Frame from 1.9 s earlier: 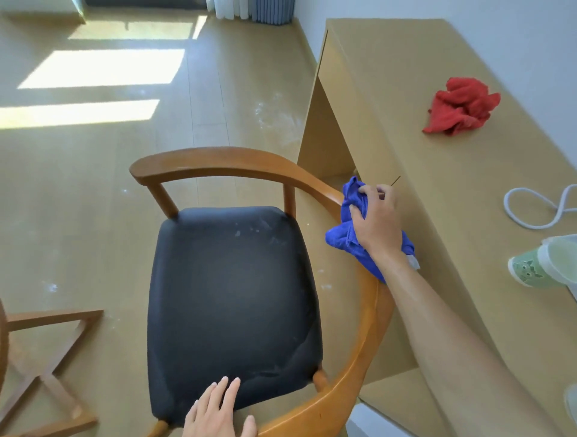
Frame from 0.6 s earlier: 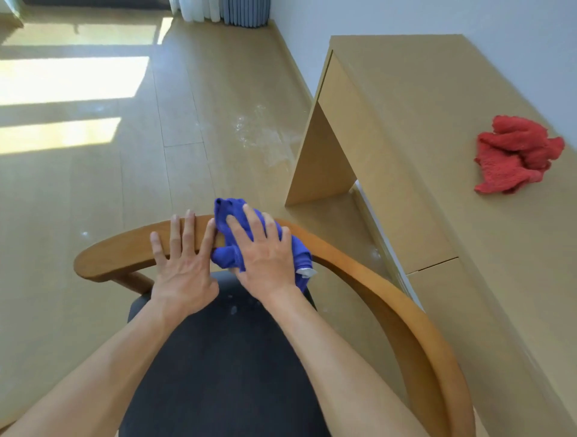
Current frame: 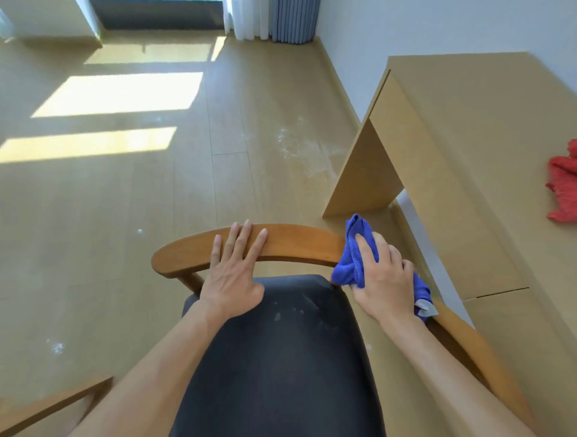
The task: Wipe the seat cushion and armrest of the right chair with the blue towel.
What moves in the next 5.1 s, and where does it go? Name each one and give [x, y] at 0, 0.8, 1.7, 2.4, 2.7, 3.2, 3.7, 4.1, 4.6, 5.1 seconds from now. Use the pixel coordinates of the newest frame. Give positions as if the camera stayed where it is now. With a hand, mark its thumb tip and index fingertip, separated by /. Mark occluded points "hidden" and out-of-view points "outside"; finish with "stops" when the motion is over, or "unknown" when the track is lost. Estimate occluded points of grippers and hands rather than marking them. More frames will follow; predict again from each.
blue towel: [374, 266] [311, 252] outside [321, 344] [238, 310] [358, 337] [222, 323] [354, 370] [291, 383] [218, 415]
left hand: [254, 280]/[262, 225] [187, 288]/[165, 234] [214, 405]/[199, 348] [250, 383]/[241, 352] [250, 379]/[239, 357] [249, 379]/[240, 354] [227, 400]/[223, 375] [217, 431]/[211, 403] outside/[211, 402] outside
right hand: [357, 291]/[363, 245] [311, 274]/[296, 233] outside [301, 337]/[318, 322] [226, 319]/[230, 302] [350, 318]/[356, 307] [213, 338]/[207, 319] [345, 373]/[343, 351] [269, 386]/[276, 366] outside/[196, 422]

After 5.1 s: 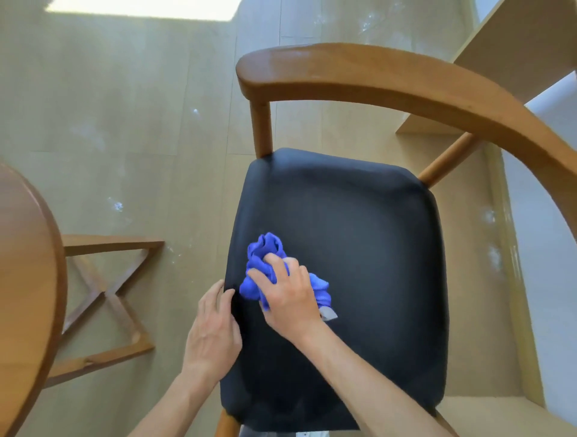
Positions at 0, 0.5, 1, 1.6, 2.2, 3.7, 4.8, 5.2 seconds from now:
blue towel: [278, 275] [303, 245] [282, 310] [329, 321] [379, 385] [446, 411] hidden hidden
left hand: [227, 322]/[230, 297] [232, 295]/[236, 268] [223, 306]/[236, 281] [282, 303]/[279, 277] [256, 312]/[266, 291] [461, 388]/[432, 362] unknown
right hand: [269, 297]/[256, 275] [303, 259]/[286, 247] [278, 329]/[258, 316] [307, 327]/[322, 299] [399, 412]/[377, 403] [414, 416]/[451, 373] unknown

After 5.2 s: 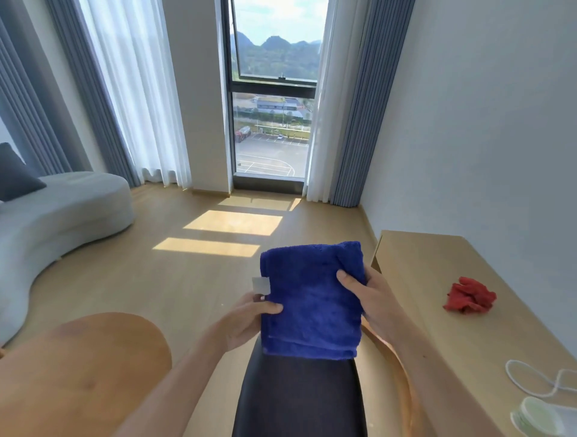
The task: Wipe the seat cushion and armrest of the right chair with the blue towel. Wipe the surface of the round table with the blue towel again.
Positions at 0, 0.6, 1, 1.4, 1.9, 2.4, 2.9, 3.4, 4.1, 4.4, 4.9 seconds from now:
blue towel: [311, 300] [298, 314] [270, 318] [203, 351] outside outside outside outside [17, 411] [26, 411] [126, 338]
left hand: [288, 312]/[290, 300] [269, 283]/[263, 288] [238, 319]/[247, 296] [167, 348]/[156, 338] outside outside outside outside outside/[0, 393] outside/[3, 392] [3, 398]/[14, 383]
right hand: [335, 271]/[330, 265] [325, 311]/[337, 272] [293, 318]/[290, 307] [225, 329]/[226, 319] outside/[65, 420] outside outside outside outside/[24, 395] [3, 424]/[26, 393] [119, 341]/[130, 323]

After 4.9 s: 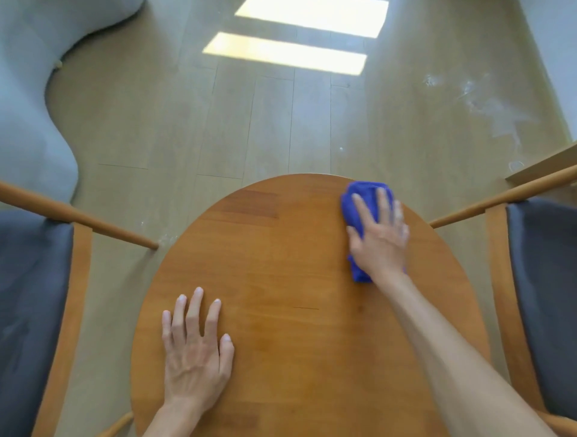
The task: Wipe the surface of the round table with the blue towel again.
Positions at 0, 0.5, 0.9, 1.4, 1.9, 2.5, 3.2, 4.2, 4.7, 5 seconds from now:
blue towel: [367, 225] [233, 222] [277, 217] [461, 305] [260, 305] [359, 317] [445, 368] [186, 373] [255, 351] [357, 372]
left hand: [223, 337]/[212, 304] [223, 337]/[210, 301] [226, 334]/[214, 301] [235, 322]/[226, 293] [183, 356]/[189, 313] [240, 384]/[233, 348] [272, 395]/[259, 344] [171, 397]/[160, 381] [289, 350]/[279, 314] [384, 393]/[388, 364]
right hand: [352, 230]/[361, 197] [202, 238]/[210, 199] [268, 227]/[255, 198] [440, 303]/[462, 283] [226, 309]/[248, 274] [353, 338]/[351, 301] [416, 368]/[447, 348] [245, 371]/[237, 334] [418, 366]/[429, 335] [432, 373]/[432, 340]

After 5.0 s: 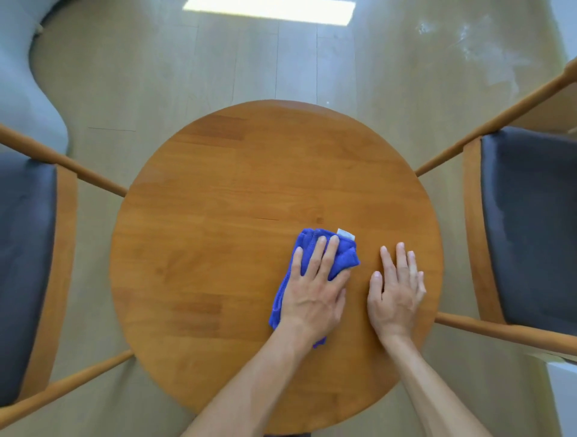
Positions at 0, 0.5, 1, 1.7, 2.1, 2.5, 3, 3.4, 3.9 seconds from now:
blue towel: [314, 278] [146, 289] [329, 337] [238, 328] [281, 322] [331, 313] [386, 342] [229, 384] [337, 283]
left hand: [337, 292]/[342, 269] [176, 285]/[173, 259] [346, 364]/[355, 340] [267, 340]/[272, 312] [200, 313]/[197, 281] [195, 315]/[185, 281] [194, 310]/[185, 278] [184, 315]/[185, 282] [187, 319]/[183, 283]
right hand: [381, 273]/[386, 250] [378, 273]/[385, 248] [394, 273]/[387, 251] [378, 276]/[383, 251] [243, 333]/[274, 294] [331, 335]/[312, 302] [356, 344]/[374, 314] [214, 408]/[199, 378] [313, 269]/[334, 250]

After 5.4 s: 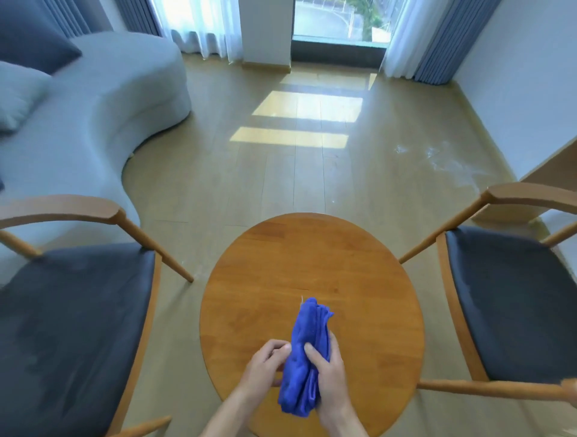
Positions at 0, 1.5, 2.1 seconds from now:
blue towel: [306, 358] [375, 285] [346, 361]
left hand: [291, 349]/[295, 355] [296, 220]/[304, 193] [289, 347]/[293, 344]
right hand: [302, 347]/[310, 323] [469, 257]/[465, 245] [408, 357]/[397, 349]

